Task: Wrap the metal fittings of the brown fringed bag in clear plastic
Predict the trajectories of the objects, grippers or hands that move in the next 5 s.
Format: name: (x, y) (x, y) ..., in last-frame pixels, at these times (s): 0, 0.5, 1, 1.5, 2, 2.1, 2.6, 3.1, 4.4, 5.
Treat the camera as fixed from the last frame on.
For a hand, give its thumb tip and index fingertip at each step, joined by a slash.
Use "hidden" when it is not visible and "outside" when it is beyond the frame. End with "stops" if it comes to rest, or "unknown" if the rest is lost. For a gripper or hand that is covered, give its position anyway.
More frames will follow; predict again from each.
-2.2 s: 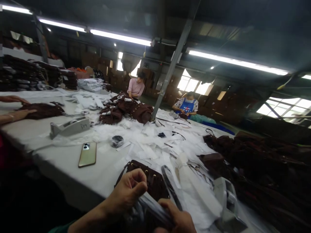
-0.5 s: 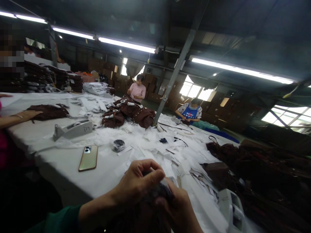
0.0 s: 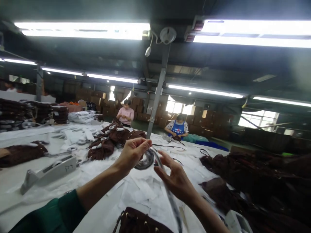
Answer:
strap in clear plastic sleeve: (145, 157) (143, 173) (151, 171) (159, 200) (165, 215) (165, 207) (161, 215) (162, 218) (169, 216) (167, 212)
left hand: (153, 141)/(151, 148) (152, 153)/(146, 159) (143, 150)/(142, 160) (177, 214)/(169, 205) (187, 229)/(180, 207) (187, 229)/(179, 206) (181, 231)/(173, 215) (170, 223)/(157, 204) (174, 202)/(165, 201) (170, 190)/(164, 193)
right hand: (160, 162)/(158, 149) (161, 165)/(165, 173) (155, 179)/(153, 174) (155, 215)/(156, 203) (168, 221)/(166, 212) (166, 222)/(165, 215) (165, 224)/(163, 217) outside/(173, 222) (160, 221)/(162, 212) (162, 209)/(166, 211)

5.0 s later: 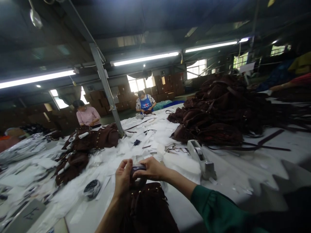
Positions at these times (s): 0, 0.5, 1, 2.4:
strap in clear plastic sleeve: (138, 175) (143, 173) (147, 180) (151, 193)
left hand: (132, 159)/(131, 164) (143, 160)/(141, 161) (149, 168)/(149, 170) (149, 193)/(150, 198)
right hand: (134, 175)/(140, 174) (138, 178)/(143, 174) (143, 187)/(148, 179) (153, 193)/(154, 195)

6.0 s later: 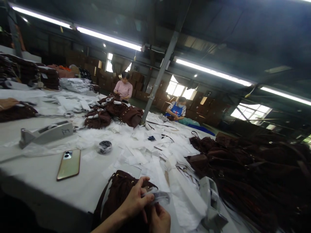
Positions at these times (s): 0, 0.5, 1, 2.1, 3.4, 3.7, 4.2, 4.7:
strap in clear plastic sleeve: (157, 196) (156, 195) (155, 196) (148, 205) (148, 208) (146, 204) (150, 205) (150, 200)
left hand: (153, 194)/(150, 178) (153, 193)/(153, 190) (152, 194)/(151, 197) (148, 207)/(140, 209) unknown
right hand: (150, 199)/(147, 204) (150, 196)/(147, 198) (152, 200)/(148, 203) (149, 195)/(147, 200) (149, 210)/(145, 192) (152, 204)/(146, 190) (154, 197)/(157, 179) (155, 198)/(149, 195)

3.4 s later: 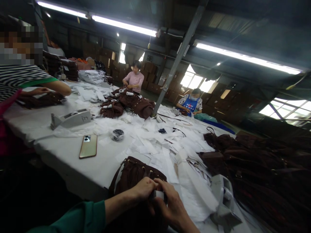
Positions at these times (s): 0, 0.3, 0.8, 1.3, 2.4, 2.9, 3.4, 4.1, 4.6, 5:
strap in clear plastic sleeve: (158, 195) (156, 191) (159, 193) (160, 188) (165, 190) (165, 191) (165, 192) (164, 192) (165, 194) (166, 198)
piece of clear tape: hidden hidden hidden hidden hidden hidden (232, 226) (232, 224) (181, 214) (164, 201)
right hand: (159, 197)/(156, 180) (161, 192)/(156, 178) (164, 187)/(168, 170) (165, 187)/(159, 183) (246, 211)/(238, 213) unknown

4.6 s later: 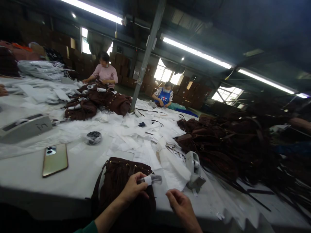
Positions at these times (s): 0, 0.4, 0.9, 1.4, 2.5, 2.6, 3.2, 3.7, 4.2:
piece of clear tape: (166, 192) (150, 187) (148, 184) hidden hidden hidden hidden hidden hidden
left hand: (148, 184)/(147, 181) (150, 187)/(149, 185) (149, 184)/(148, 184) (148, 189)/(151, 184) (144, 173)/(144, 175) (144, 173)/(143, 174) (145, 172)/(144, 177) (146, 174)/(144, 178) (145, 171)/(140, 168)
right hand: (169, 192)/(168, 197) (151, 187)/(151, 196) (148, 184)/(150, 200) (153, 190)/(150, 193) (148, 188)/(147, 186) (148, 188)/(146, 188) (146, 180)/(143, 182) (145, 179)/(142, 187) (148, 180)/(147, 179)

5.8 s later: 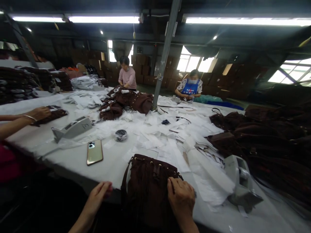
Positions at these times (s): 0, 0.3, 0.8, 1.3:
brown fringed bag: (151, 191) (151, 193) (148, 200) (153, 193)
strap in clear plastic sleeve: (190, 188) (189, 191) (183, 189) (183, 190)
left hand: (113, 180)/(113, 183) (130, 198)/(129, 197) (83, 166)/(92, 154) (134, 142)/(133, 135)
right hand: (170, 179)/(168, 178) (169, 183)/(168, 181) (170, 190)/(169, 183) (172, 191)/(170, 184)

